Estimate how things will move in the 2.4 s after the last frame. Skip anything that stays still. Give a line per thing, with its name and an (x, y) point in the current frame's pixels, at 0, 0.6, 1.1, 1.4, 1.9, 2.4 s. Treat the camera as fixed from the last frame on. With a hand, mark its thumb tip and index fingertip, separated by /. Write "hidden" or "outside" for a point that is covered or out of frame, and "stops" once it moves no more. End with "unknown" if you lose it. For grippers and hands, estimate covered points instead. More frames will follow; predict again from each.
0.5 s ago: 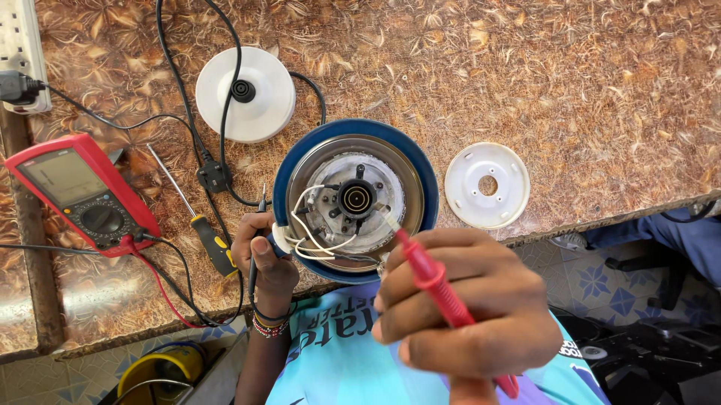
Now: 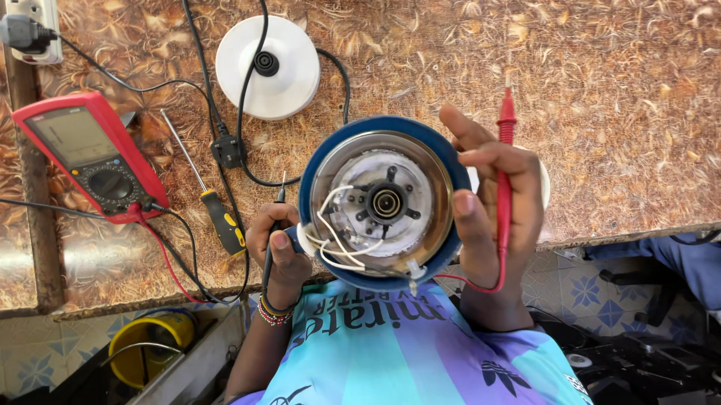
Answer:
blue electric kettle: (385, 202) (371, 249) (370, 250) (379, 247) (371, 248) (379, 256)
red multimeter probe: (505, 180) (473, 209) (476, 208) (496, 205) (447, 221) (501, 212)
black multimeter probe: (274, 234) (272, 262) stops
left hand: (277, 237)/(298, 226) (275, 282)/(294, 253) stops
right hand: (460, 196)/(470, 165) (438, 234)/(459, 226) (441, 236)/(459, 230) (447, 251)/(450, 230) (423, 277)/(409, 239) (448, 242)/(474, 220)

